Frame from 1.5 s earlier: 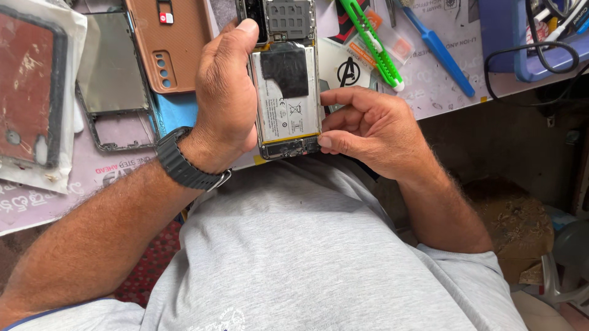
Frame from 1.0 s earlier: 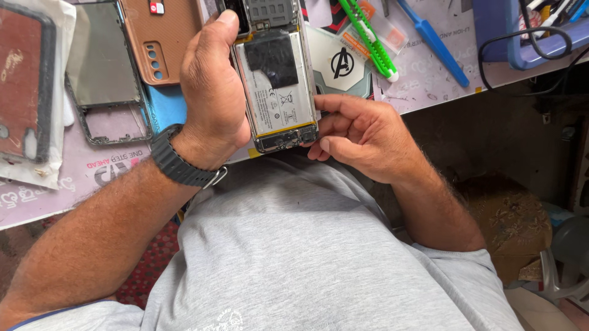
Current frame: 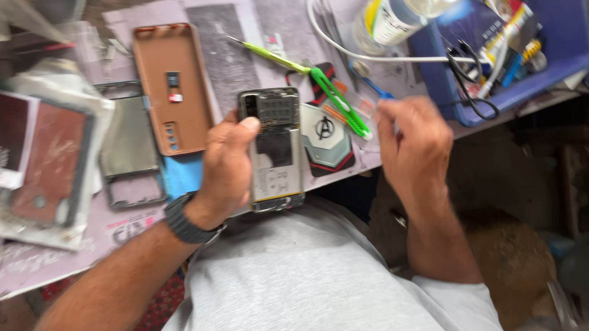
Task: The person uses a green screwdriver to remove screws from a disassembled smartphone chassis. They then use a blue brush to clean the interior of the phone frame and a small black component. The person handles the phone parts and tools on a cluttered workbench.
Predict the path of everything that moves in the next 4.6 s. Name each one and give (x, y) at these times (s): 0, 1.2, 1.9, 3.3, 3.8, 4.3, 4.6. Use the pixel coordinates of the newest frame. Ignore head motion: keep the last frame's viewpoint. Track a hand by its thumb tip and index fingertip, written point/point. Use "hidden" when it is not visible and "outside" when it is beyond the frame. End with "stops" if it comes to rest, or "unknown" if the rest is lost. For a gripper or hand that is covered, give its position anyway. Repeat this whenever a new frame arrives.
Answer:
opened smartphone with exposed battery: (272, 149) (276, 158) (280, 178) (299, 167) (304, 141) (306, 142) (300, 153)
blue toothbrush: (385, 95) (344, 140) (355, 160) (366, 132) (372, 130) (384, 117) (345, 121)
left hand: (251, 121)/(271, 109) (270, 124)/(291, 120) (271, 128)/(305, 133) (301, 157)/(320, 115) (309, 154)/(322, 105) (310, 144)/(323, 93) (307, 129)/(323, 96)
right hand: (376, 115)/(379, 106) (358, 137)/(344, 120) (356, 149)/(346, 137) (367, 142)/(366, 117) (370, 147)/(363, 119) (379, 132)/(374, 104) (355, 122)/(337, 106)

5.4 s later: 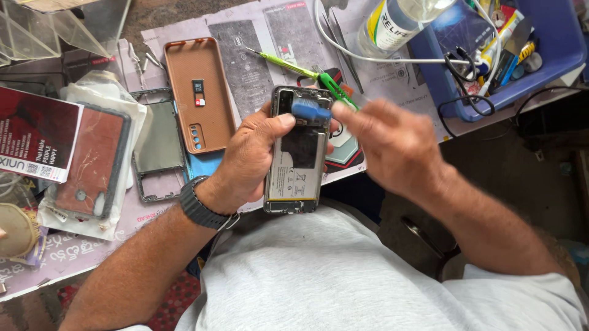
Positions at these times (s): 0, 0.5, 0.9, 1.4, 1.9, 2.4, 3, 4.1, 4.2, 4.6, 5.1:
opened smartphone with exposed battery: (297, 150) (289, 133) (286, 133) (284, 133) (287, 131) (274, 132) (284, 139) (298, 128) (298, 127) (291, 137) (291, 137)
blue toothbrush: (345, 116) (352, 124) (348, 133) (341, 174) (323, 162) (361, 149) (408, 99) stops
left hand: (289, 115)/(314, 103) (274, 94)/(306, 92) (268, 97)/(302, 84) (264, 91)/(300, 95) (272, 91)/(298, 99) (259, 93)/(292, 95) (262, 109)/(282, 107) (179, 194)/(157, 183) (199, 203)/(172, 192) (202, 178)/(155, 183) (192, 185)/(142, 183)
right hand: (350, 123)/(336, 100) (344, 135)/(330, 117) (347, 147)/(329, 139) (341, 169)/(321, 164) (321, 171)/(297, 162) (364, 154)/(350, 138) (335, 135)/(333, 108) (306, 139)/(313, 106) (305, 139)/(316, 104) (297, 150)/(304, 101) (262, 177)/(252, 130)

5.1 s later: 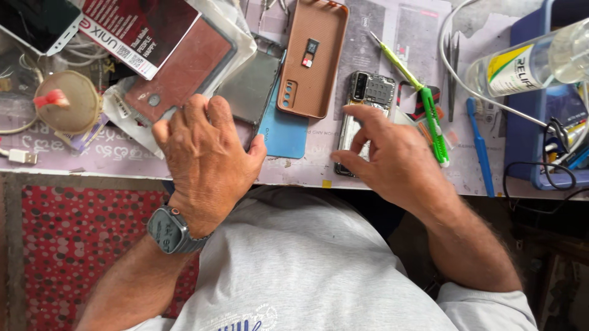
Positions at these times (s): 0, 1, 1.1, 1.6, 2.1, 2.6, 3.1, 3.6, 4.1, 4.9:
blue toothbrush: (480, 146) (480, 146) (480, 146) (480, 146) (480, 146) (499, 161) (447, 103) (420, 91) (357, 156) (357, 164)
phone frame with grey inner panel: (250, 87) (322, 73) (335, 73) (426, 26) (384, 55) (392, 85) (376, 116) (371, 126) (363, 113) (347, 71)
left hand: (258, 134)/(218, 110) (295, 137)/(292, 83) (304, 127)/(297, 69) (372, 53)/(354, 28) (396, 32)/(398, 16) (388, 61)/(417, 31) (377, 103)/(396, 51) (371, 103)/(397, 69) (365, 57)/(399, 70) (319, 31)/(370, 56)
right hand: (338, 158)/(350, 109) (373, 59)/(358, 56) (401, 57)/(387, 55) (426, 100)/(446, 99) (431, 151)/(438, 139) (502, 170)/(510, 156) (456, 119)/(468, 94) (429, 97)/(430, 69) (367, 156)/(354, 142) (373, 176)/(370, 155)

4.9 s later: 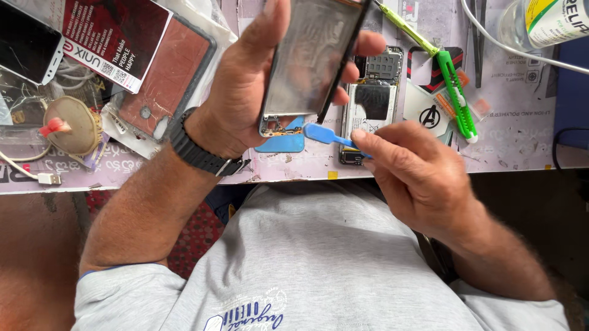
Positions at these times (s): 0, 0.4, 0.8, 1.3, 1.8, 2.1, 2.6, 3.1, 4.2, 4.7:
blue toothbrush: (359, 146) (346, 130) (337, 138) (358, 113) (351, 121) (350, 122) (342, 132) (389, 109) (531, 115) (560, 102)
phone frame with grey inner panel: (313, 46) (296, 27) (301, 12) (285, 2) (282, 1) (280, 4) (276, 2) outside outside outside
clear spray bottle with yellow-green label: (550, 22) (550, 22) (550, 22) (550, 22) (550, 22) (550, 22) (550, 22) (550, 22) (550, 22) outside
left hand: (266, 7)/(345, 23) (233, 37)/outside (244, 40)/(345, 10) (215, 27)/(332, 0) (206, 33)/outside (210, 58)/outside (182, 37)/outside (207, 8)/outside outside outside
right hand: (373, 159)/(362, 137) (352, 147)/(342, 123) (347, 147)/(340, 124) (353, 133)/(347, 107) (361, 137)/(348, 109) (362, 141)/(344, 120) (341, 147)/(335, 126) (390, 114)/(380, 92) (515, 117)/(537, 89) outside

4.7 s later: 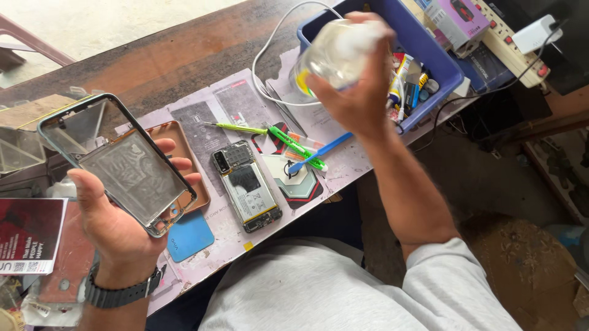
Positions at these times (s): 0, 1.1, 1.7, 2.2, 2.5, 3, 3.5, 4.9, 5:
phone frame with grey inner panel: (118, 164) (153, 180) (149, 189) (146, 191) (144, 187) (167, 187) (170, 191) (191, 173) (190, 177)
clear spray bottle with yellow-green label: (336, 61) (235, 231) (244, 213) (250, 200) (244, 181) (221, 166) (217, 125) hidden hidden
left hand: (74, 179)/(148, 139) (95, 199)/(178, 152) (101, 196)/(170, 156) (98, 193)/(167, 157) (94, 191)/(159, 157) (105, 177)/(189, 160) (116, 179)/(191, 162) (158, 166)/(219, 163) (150, 167)/(214, 160)
right hand: (309, 73)/(351, 27) (231, 250)/(201, 212) (239, 228)/(218, 191) (244, 209)/(221, 179) (239, 192)/(214, 163) (211, 179)/(184, 130) (215, 139)/(185, 83) unknown

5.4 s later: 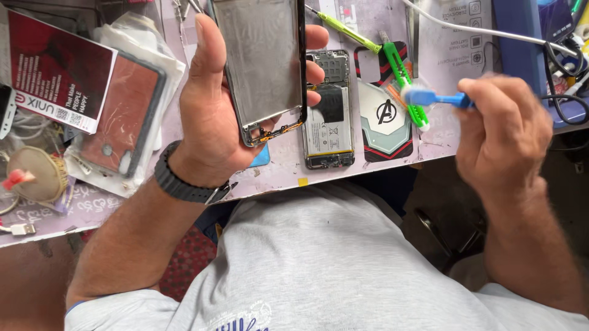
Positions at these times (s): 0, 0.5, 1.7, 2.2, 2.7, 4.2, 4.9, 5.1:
blue toothbrush: (460, 100) (336, 135) (326, 144) (339, 89) (355, 78) (413, 66) (320, 146) (327, 148)
phone frame with grey inner panel: (262, 48) (248, 53) (294, 76) (296, 108) (300, 110) (286, 91) (277, 77) (260, 72)
left hand: (194, 31)/(289, 35) (171, 61)/(286, 34) (233, 37)/(318, 46) (271, 69)/(334, 88) (272, 71)/(334, 84) (247, 64)/(306, 54) (229, 60)/(301, 68) (201, 57)/(287, 50)
right hand: (449, 104)/(459, 87) (348, 133)/(330, 119) (341, 140)/(317, 136) (331, 87)/(306, 87) (356, 60)/(337, 65) (415, 57)/(404, 51) (360, 135)/(336, 136) (357, 137)/(331, 134)

